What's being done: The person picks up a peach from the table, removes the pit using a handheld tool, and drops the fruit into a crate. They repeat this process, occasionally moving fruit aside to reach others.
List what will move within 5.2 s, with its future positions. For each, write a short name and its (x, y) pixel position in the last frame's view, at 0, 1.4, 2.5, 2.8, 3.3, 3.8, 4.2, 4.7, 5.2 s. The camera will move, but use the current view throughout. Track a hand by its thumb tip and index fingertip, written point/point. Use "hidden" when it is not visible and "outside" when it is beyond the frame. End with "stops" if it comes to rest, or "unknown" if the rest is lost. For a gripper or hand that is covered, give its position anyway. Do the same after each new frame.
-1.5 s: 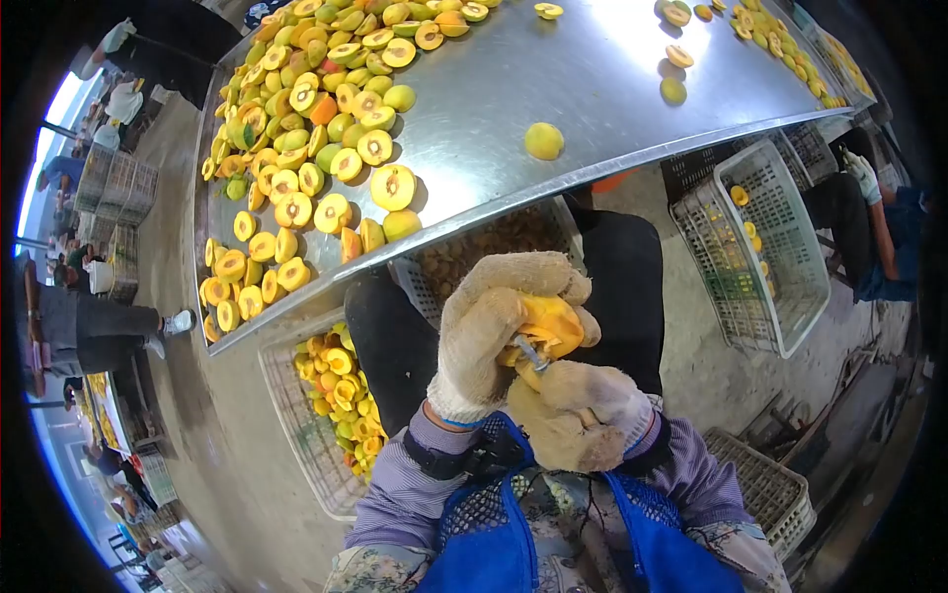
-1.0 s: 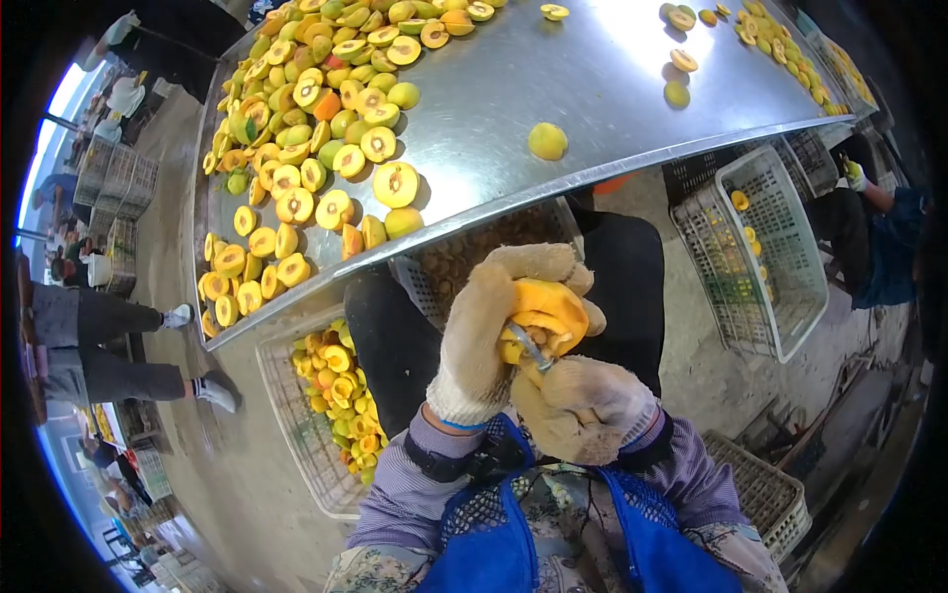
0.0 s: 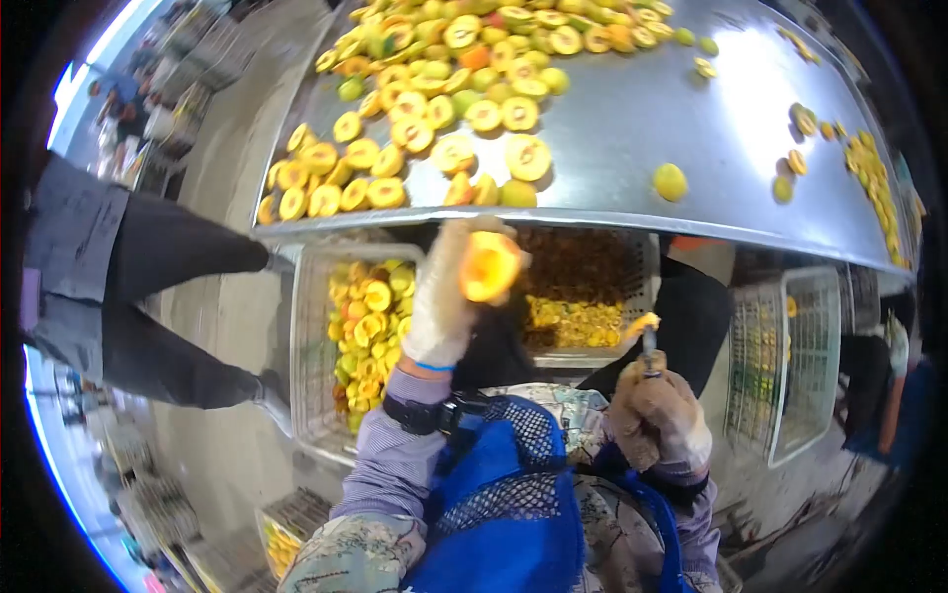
metal pitting tool: (649, 344) (707, 271) (708, 265) (701, 267) (705, 264) (695, 261) (698, 261) (668, 270) (609, 290)
yellow-green peach half: (670, 182) (670, 182) (571, 158) (550, 186) (562, 184) (564, 186) (563, 186) (549, 172) (600, 239)
left hand: (448, 227)/(493, 228) (639, 197)/(647, 182) (582, 146)/(578, 140) (573, 192)/(556, 171) (590, 196)/(555, 168) (594, 197)/(558, 172) (593, 196)/(558, 170) (558, 161)/(559, 159) (612, 245)/(615, 227)
right hand: (640, 386)/(626, 412) (694, 283)/(678, 303) (697, 278)/(678, 304) (690, 280)/(673, 306) (693, 280)/(675, 308) (683, 278)/(667, 303) (686, 279)/(670, 305) (658, 288)/(649, 308) (608, 314)/(628, 305)

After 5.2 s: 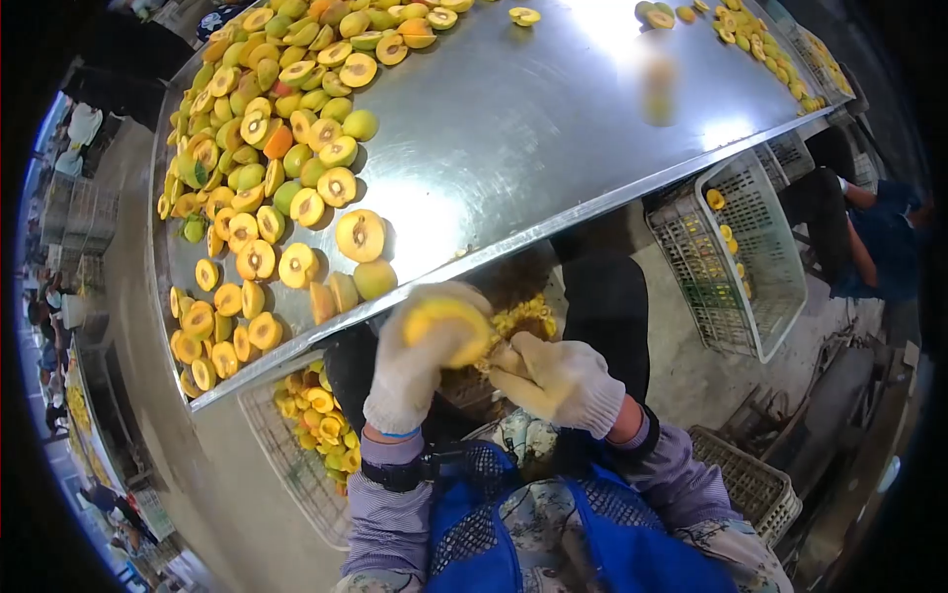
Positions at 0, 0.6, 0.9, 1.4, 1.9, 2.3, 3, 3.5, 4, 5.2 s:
metal pitting tool: (492, 353) (485, 357) (490, 352) (481, 356) (503, 376) (535, 386) (551, 402) (558, 396) (548, 403) (573, 322)
yellow-green peach half: (447, 329) (447, 343) (466, 348) (458, 343) (501, 336) (497, 367) (524, 380) (528, 377) (554, 367) hidden
left hand: (462, 332)/(462, 299) (391, 313)/(448, 294) (426, 330)/(452, 290) (406, 324)/(437, 278) (481, 339)/(484, 303) (525, 351)/(543, 323) (566, 371)/(581, 352) (566, 366)/(589, 344) (521, 308)/(583, 324) (342, 322)/(314, 306)
right hand: (499, 381)/(520, 355) (488, 403)/(499, 386) (487, 400)/(498, 389) (485, 412)/(482, 391) (496, 417)/(491, 434) (525, 413)/(544, 451) (553, 410)/(560, 448) (567, 402)/(572, 449) (586, 414)/(582, 457) (577, 348)/(585, 377)

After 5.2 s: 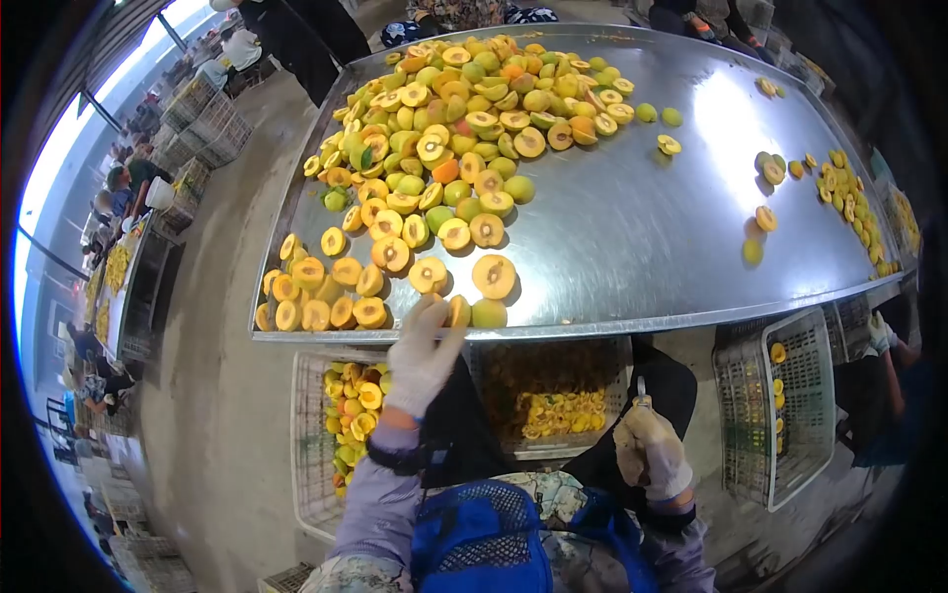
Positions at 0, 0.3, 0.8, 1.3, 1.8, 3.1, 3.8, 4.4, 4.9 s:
metal pitting tool: (641, 393) (646, 387) (651, 379) (656, 372) (662, 363) (659, 366) (665, 373) (670, 378) (665, 382)
small yellow peach half: (486, 230) (486, 230) (486, 230) (486, 230) (486, 230) (486, 230) (471, 209) (473, 239) (473, 239)
small yellow peach half: (453, 233) (453, 233) (453, 233) (453, 233) (453, 233) (453, 233) (455, 249) (456, 264) (461, 268)
left hand: (460, 331)/(441, 309) (521, 309)/(506, 287) (523, 313)/(503, 279) (517, 315)/(506, 288) (525, 306)/(501, 273) (518, 305)/(505, 275) (494, 237)/(482, 214) (499, 293)/(480, 264) (504, 329)/(492, 312)
right hand: (637, 413)/(634, 439) (648, 389)/(648, 407) (650, 387)/(643, 419) (645, 390)/(633, 413) (658, 374)/(640, 405) (662, 377)/(649, 406) (664, 368)/(660, 401) (673, 380)/(667, 412) (671, 381)/(661, 415)

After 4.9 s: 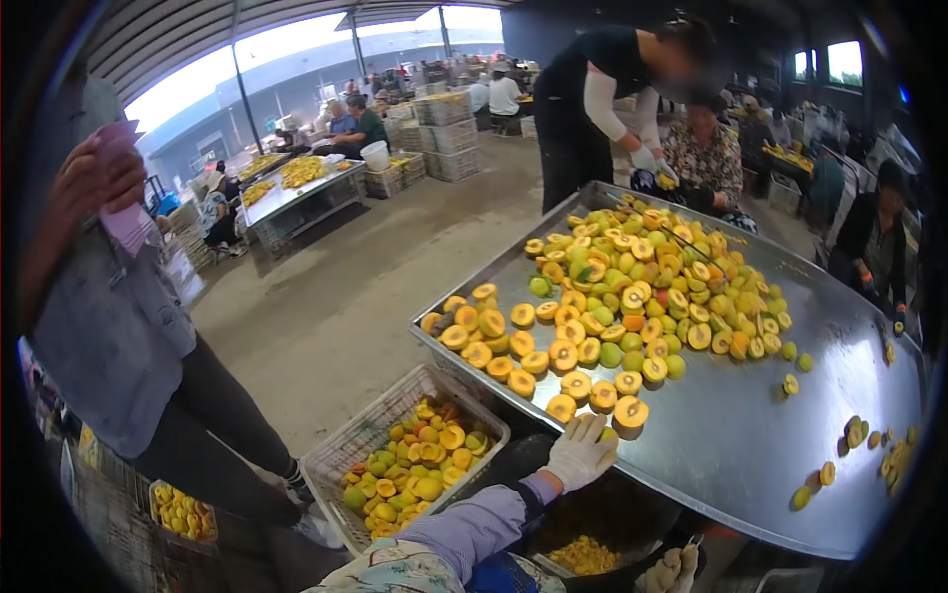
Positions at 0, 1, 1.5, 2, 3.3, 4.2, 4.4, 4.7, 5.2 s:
metal pitting tool: (693, 544) (657, 455) (654, 445) (654, 447) (629, 476) (646, 500) (642, 502) (609, 513) (603, 507)
orange peach half with pit: (563, 356) (563, 356) (563, 356) (563, 356) (598, 440) (600, 480) (606, 493) (615, 482) (613, 489)
left hand: (612, 453)/(612, 437) (613, 462)/(612, 444) (612, 463)/(613, 445) (598, 416)/(607, 403) (590, 409)/(611, 415) (603, 480)/(615, 461) (615, 499)/(618, 476) (618, 481)/(626, 461) (608, 463)/(629, 457)
right hand: (696, 546)/(675, 565) (649, 455)/(639, 460) (653, 445)/(642, 451) (652, 448)/(643, 454) (617, 496)/(610, 489) (611, 504)/(633, 499) (612, 513)/(634, 506) (590, 522)/(602, 518) (584, 525)/(588, 527)

